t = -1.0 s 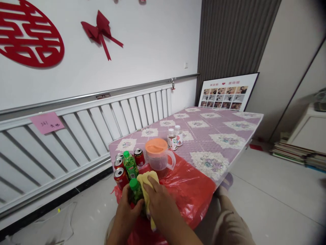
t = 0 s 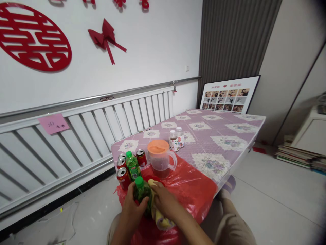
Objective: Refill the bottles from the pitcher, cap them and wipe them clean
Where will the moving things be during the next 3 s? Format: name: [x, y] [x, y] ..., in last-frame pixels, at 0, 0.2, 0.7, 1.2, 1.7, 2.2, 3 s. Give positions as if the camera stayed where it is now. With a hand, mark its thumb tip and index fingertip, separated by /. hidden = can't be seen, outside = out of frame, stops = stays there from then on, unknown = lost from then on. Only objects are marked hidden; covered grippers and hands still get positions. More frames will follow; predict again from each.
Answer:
folded yellow cloth: [157, 206] [153, 200] [156, 207] [152, 197] [153, 198] [156, 200] [153, 196]
left hand: [144, 196]/[138, 182] [145, 197]/[138, 182] [144, 197]/[138, 182] [144, 197]/[138, 182] [145, 197]/[138, 182] [144, 200]/[137, 184] [137, 198]/[130, 184]
right hand: [157, 197]/[146, 185] [159, 200]/[149, 184] [161, 205]/[150, 190] [157, 197]/[150, 183] [158, 201]/[150, 186] [161, 206]/[153, 191] [161, 206]/[151, 192]

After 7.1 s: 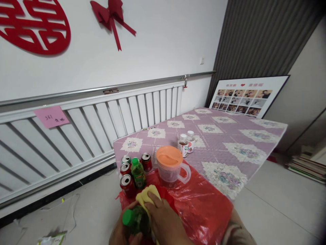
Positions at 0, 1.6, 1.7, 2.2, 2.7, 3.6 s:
green plastic bottle with green cap: [138, 221] [131, 218] [136, 220] [140, 220] [140, 221] [141, 223]
folded yellow cloth: [147, 200] [151, 205] [158, 209] [154, 205] [148, 205] [159, 204]
left hand: [139, 232]/[134, 204] [132, 222]/[126, 204] [132, 224]/[125, 204] [142, 231]/[138, 204] unknown
right hand: [154, 217]/[142, 205] [157, 224]/[146, 208] [165, 223]/[153, 207] [163, 224]/[150, 205] [150, 228]/[140, 214] [166, 219]/[154, 206]

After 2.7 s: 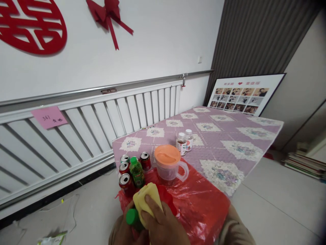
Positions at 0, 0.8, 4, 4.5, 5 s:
green plastic bottle with green cap: [139, 219] [140, 220] hidden [138, 217] [131, 218]
folded yellow cloth: [147, 202] [158, 202] [142, 200] [154, 202] [145, 201]
right hand: [149, 225]/[138, 211] [165, 216]/[153, 204] [144, 223]/[134, 203] [162, 217]/[150, 201] [150, 219]/[140, 205]

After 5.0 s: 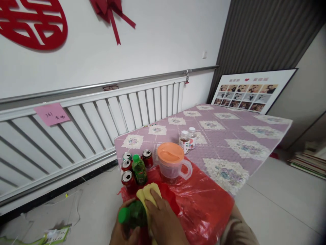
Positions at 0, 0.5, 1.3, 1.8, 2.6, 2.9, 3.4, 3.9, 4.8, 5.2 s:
folded yellow cloth: [148, 199] [148, 199] [147, 200] [140, 194] [144, 199] [146, 198] [155, 198] [153, 197] [143, 200] [158, 200]
left hand: [139, 224]/[134, 200] [139, 226]/[132, 201] [138, 225]/[132, 201] [139, 229]/[134, 202] [140, 230]/[134, 201] [135, 225]/[129, 201] [136, 226]/[128, 200] [136, 230]/[131, 202] [135, 225]/[128, 201] [137, 229]/[132, 199]
right hand: [153, 216]/[142, 202] [154, 218]/[143, 204] [154, 220]/[143, 206] [144, 210]/[134, 201] [149, 218]/[140, 207] [151, 217]/[141, 204] [161, 214]/[150, 202] [160, 214]/[149, 201] [150, 220]/[140, 207] [165, 215]/[153, 203]

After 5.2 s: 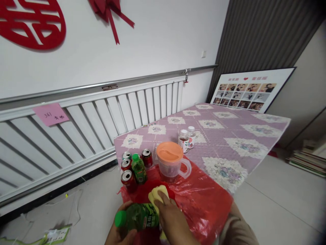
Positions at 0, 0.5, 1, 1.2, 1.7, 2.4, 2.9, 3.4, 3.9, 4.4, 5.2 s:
green plastic bottle with green cap: [138, 217] [128, 220] [135, 216] [124, 220] [137, 221] [124, 220] [131, 216] [133, 212] [141, 213] [131, 215] [134, 218]
folded yellow cloth: [157, 198] [141, 199] [152, 198] [137, 205] [154, 198] [139, 200] [153, 200] [144, 194] [157, 198] [144, 195] [151, 199]
left hand: [137, 227]/[132, 198] [134, 230]/[130, 201] [132, 224]/[126, 201] [137, 226]/[128, 203] [136, 235]/[132, 205] [131, 230]/[128, 204] [132, 221]/[125, 200] [142, 221]/[134, 199] [139, 223]/[134, 200] [136, 225]/[131, 202] [133, 225]/[128, 204]
right hand: [164, 213]/[153, 202] [146, 218]/[136, 208] [160, 215]/[149, 203] [142, 224]/[133, 215] [162, 212]/[150, 202] [144, 221]/[134, 208] [160, 219]/[147, 204] [149, 215]/[138, 204] [164, 215]/[154, 201] [149, 215]/[139, 203] [158, 218]/[147, 205]

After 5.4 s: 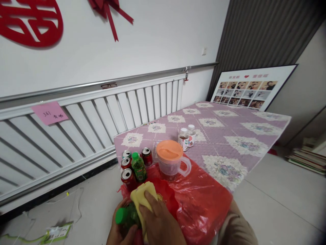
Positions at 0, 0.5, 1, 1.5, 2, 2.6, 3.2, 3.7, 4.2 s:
green plastic bottle with green cap: [128, 216] [134, 219] [133, 219] [138, 217] [135, 216] [132, 212] [136, 214] [132, 215] [127, 218]
folded yellow cloth: [143, 199] [150, 193] [145, 193] [158, 197] [155, 196] [141, 191] [150, 193] [152, 195] [141, 196]
left hand: [134, 221]/[128, 200] [135, 229]/[131, 204] [136, 227]/[131, 203] [133, 226]/[129, 203] [135, 220]/[129, 202] [138, 221]/[133, 200] [136, 223]/[132, 201] [129, 223]/[125, 203] [132, 227]/[127, 204]
right hand: [149, 220]/[138, 207] [155, 207]/[145, 199] [151, 216]/[139, 204] [165, 212]/[152, 199] [163, 214]/[150, 202] [143, 208]/[136, 200] [156, 211]/[145, 201] [158, 213]/[147, 200] [147, 218]/[136, 206]

